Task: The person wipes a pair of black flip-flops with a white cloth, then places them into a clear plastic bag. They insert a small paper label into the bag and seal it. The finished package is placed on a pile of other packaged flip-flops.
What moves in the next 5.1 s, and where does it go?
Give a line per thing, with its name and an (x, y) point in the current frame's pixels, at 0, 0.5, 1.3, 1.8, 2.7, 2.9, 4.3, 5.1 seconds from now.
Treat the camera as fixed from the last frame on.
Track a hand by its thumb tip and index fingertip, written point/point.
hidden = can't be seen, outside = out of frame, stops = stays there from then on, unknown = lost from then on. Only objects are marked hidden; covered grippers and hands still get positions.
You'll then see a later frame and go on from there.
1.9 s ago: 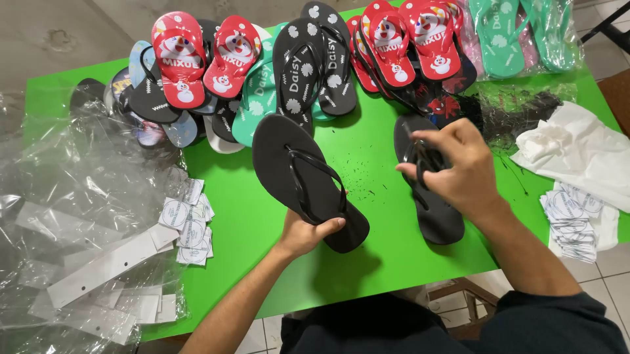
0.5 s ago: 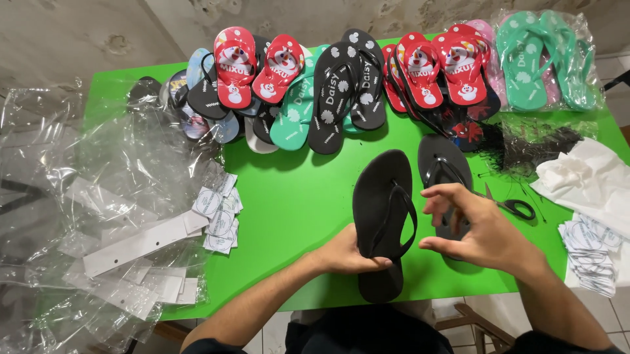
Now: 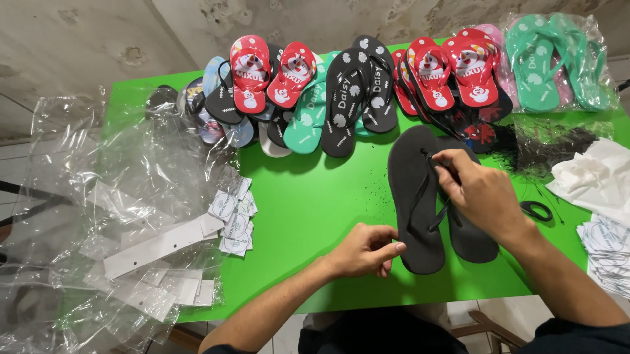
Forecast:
plain black flip-flop: (415, 198) (423, 208) (415, 206) (346, 226) (328, 224) (328, 223) (322, 221) (322, 221)
plain black flip-flop: (465, 202) (464, 200) (456, 197) (384, 216) (380, 220) stops
small crumpled white cloth: hidden hidden hidden hidden hidden hidden (602, 163) (342, 163)
left hand: (402, 246)/(404, 250) (402, 249)/(409, 246) (336, 185)/(342, 182) (322, 173)/(319, 159) (313, 171)/(308, 163) (314, 171)/(307, 162) (316, 170)/(317, 165) (383, 266)/(384, 234)
right hand: (437, 170)/(437, 157) (432, 180)/(447, 170) (425, 182)/(434, 164) (350, 204)/(360, 182) (363, 203)/(353, 179) (370, 195)/(362, 174) (602, 161)/(606, 161) (353, 158)/(341, 156)

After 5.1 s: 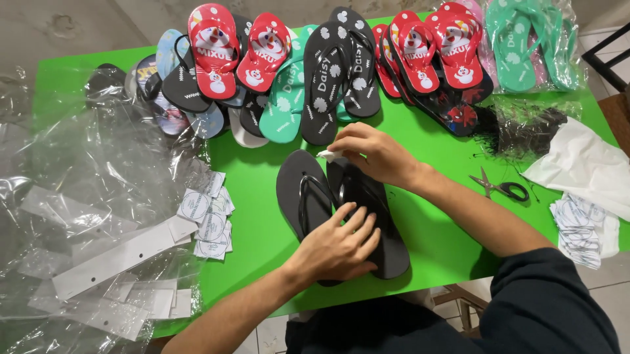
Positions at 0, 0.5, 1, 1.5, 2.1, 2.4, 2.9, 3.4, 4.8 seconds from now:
small crumpled white cloth: (331, 155) (373, 201) (330, 160) (377, 182) (388, 194) (354, 196) (354, 205) (375, 175) (357, 226)
left hand: (378, 261)/(378, 229) (378, 283)/(375, 226) (378, 281)/(375, 227) (377, 282)/(375, 227) (378, 277)/(367, 224) (385, 273)/(374, 256) (381, 256)/(366, 263) (382, 255)/(365, 265) (379, 253)/(361, 269)
right hand: (342, 149)/(329, 148) (386, 188)/(381, 201) (348, 149)/(327, 157) (389, 167)/(372, 183) (404, 182)/(385, 196) (367, 195)/(354, 194) (369, 203)/(354, 203) (380, 175)/(364, 167) (378, 229)/(366, 235)

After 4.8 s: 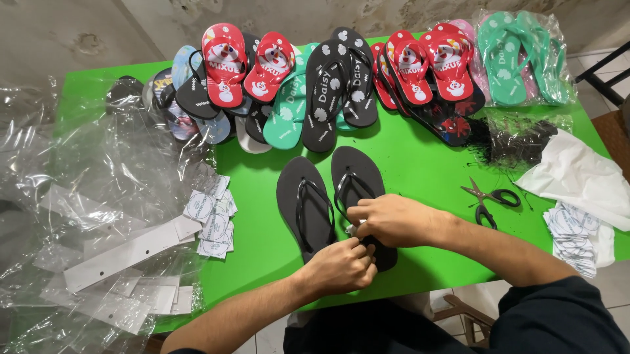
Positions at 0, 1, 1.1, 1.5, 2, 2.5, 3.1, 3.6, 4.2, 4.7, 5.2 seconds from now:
small crumpled white cloth: (353, 229) (387, 238) (378, 228) (360, 224) (374, 250) (386, 194) (346, 160) (358, 170) (330, 177) (344, 153) (359, 158)
left hand: (373, 256)/(356, 271) (376, 255)/(358, 268) (374, 253)/(362, 264) (374, 260)/(354, 270) (377, 269)/(364, 233) (373, 265)/(377, 209) (364, 264)/(384, 221) (372, 265)/(389, 225) (371, 291)/(386, 238) stops
right hand: (373, 232)/(362, 238) (408, 233)/(393, 249) (394, 224)/(379, 234) (373, 226)/(361, 229) (390, 249)/(386, 250) (399, 193)/(391, 201) (356, 162)/(347, 160) (363, 173)/(356, 172) (337, 180)/(333, 173) (346, 149)/(345, 146) (361, 150)/(357, 148)

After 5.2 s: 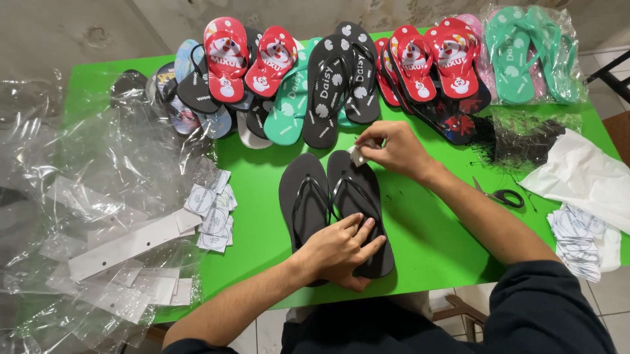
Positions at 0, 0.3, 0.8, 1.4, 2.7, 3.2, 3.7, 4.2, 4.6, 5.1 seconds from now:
plain black flip-flop: (306, 216) (306, 216) (306, 216) (305, 220) (281, 201) (271, 192) (286, 195) (264, 182) (284, 189) (283, 187)
small crumpled white cloth: (358, 155) (353, 170) (315, 162) (306, 168) (286, 167) (302, 180) (274, 184) (313, 241) (255, 201) (264, 210)
left hand: (368, 289)/(384, 237) (368, 287)/(383, 237) (367, 294)/(387, 237) (299, 176)/(283, 181) (241, 150)/(288, 128) (223, 144)/(262, 120) (242, 147)/(278, 125) (210, 140)/(243, 113) (230, 147)/(265, 122) (228, 146)/(263, 123)
right hand: (361, 147)/(356, 145) (347, 173)/(353, 167) (324, 158)/(321, 156) (317, 171)/(311, 170) (301, 172)/(294, 175) (305, 178)/(302, 183) (284, 184)/(277, 188) (317, 242)/(311, 243) (266, 205)/(258, 207) (273, 207)/(274, 217)

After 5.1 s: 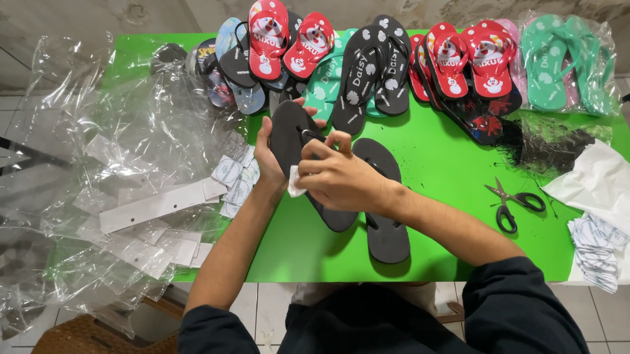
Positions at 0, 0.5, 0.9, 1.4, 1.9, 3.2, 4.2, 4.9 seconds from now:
small crumpled white cloth: (296, 182) (290, 116) (283, 153) (311, 124) (315, 142) (312, 188) (344, 226) (373, 198)
left hand: (266, 120)/(301, 101) (272, 121)/(303, 106) (254, 110)/(303, 101) (273, 123)/(293, 96) (272, 123)/(295, 98) (273, 124)/(297, 97) (264, 120)/(288, 93) (283, 126)/(310, 105)
right hand: (305, 180)/(305, 189) (301, 123)/(289, 121) (289, 154)/(281, 157) (313, 127)/(306, 130) (319, 141)/(315, 143) (323, 187)/(316, 187) (351, 226)/(347, 228) (381, 203)/(374, 199)

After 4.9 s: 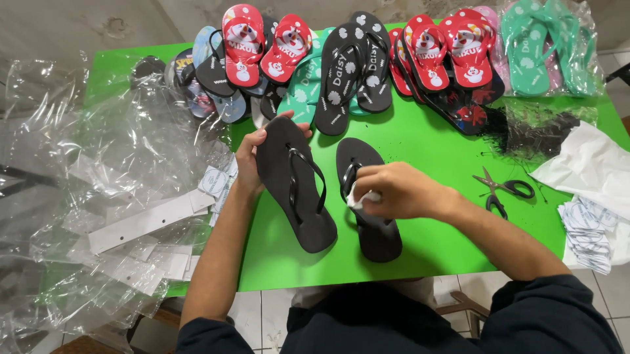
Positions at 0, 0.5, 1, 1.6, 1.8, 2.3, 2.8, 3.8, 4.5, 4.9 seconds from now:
plain black flip-flop: (295, 184) (320, 201) (323, 199) (323, 199) (323, 199) (323, 199) (323, 199) (324, 193) stops
small crumpled white cloth: (359, 199) (413, 167) stops
thin black plastic tag loop: hidden hidden hidden (490, 160) (471, 152) (378, 177) (382, 175) (355, 187) (349, 181) (349, 178)
left hand: (262, 133)/(288, 110) (304, 148)/(312, 141) (307, 149)/(309, 139) (310, 145)/(311, 138) (309, 145)/(310, 137) (317, 164)/(318, 157) (324, 190)/(323, 183) (339, 186)/(330, 189) (344, 182)/(344, 179) (346, 180)/(345, 179)
right hand: (367, 203)/(359, 200) (474, 144)/(470, 138) (522, 184)/(510, 168) (501, 162)/(501, 158) (479, 152)/(481, 145) (387, 178)/(387, 177) (393, 176)/(393, 177) (367, 184)/(365, 183) (353, 183)/(354, 173) (353, 180)/(355, 175)

